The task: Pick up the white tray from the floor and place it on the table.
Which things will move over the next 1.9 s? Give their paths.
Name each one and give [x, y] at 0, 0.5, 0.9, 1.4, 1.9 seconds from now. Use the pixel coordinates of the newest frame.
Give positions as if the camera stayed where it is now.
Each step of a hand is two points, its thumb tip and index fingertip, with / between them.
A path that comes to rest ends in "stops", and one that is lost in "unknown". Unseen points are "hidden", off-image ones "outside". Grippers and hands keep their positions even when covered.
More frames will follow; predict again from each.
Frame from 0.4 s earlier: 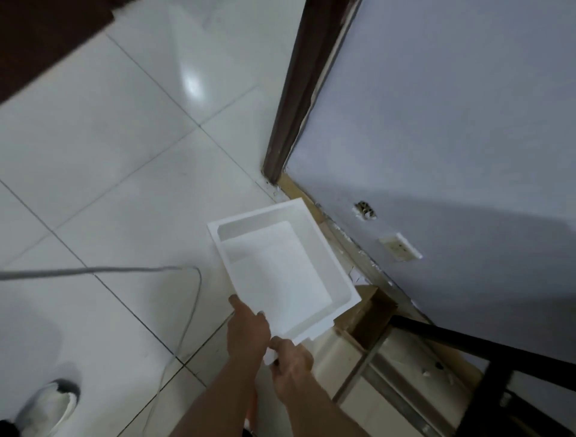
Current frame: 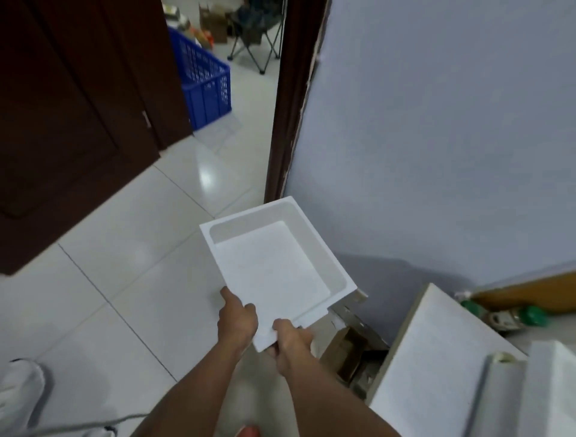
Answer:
white plastic tray: [277, 268] [379, 310] outside outside outside
left hand: [245, 305]/[232, 293] [290, 356]/[286, 304] outside outside outside
right hand: [269, 329]/[275, 326] [488, 359]/[505, 333] outside outside outside

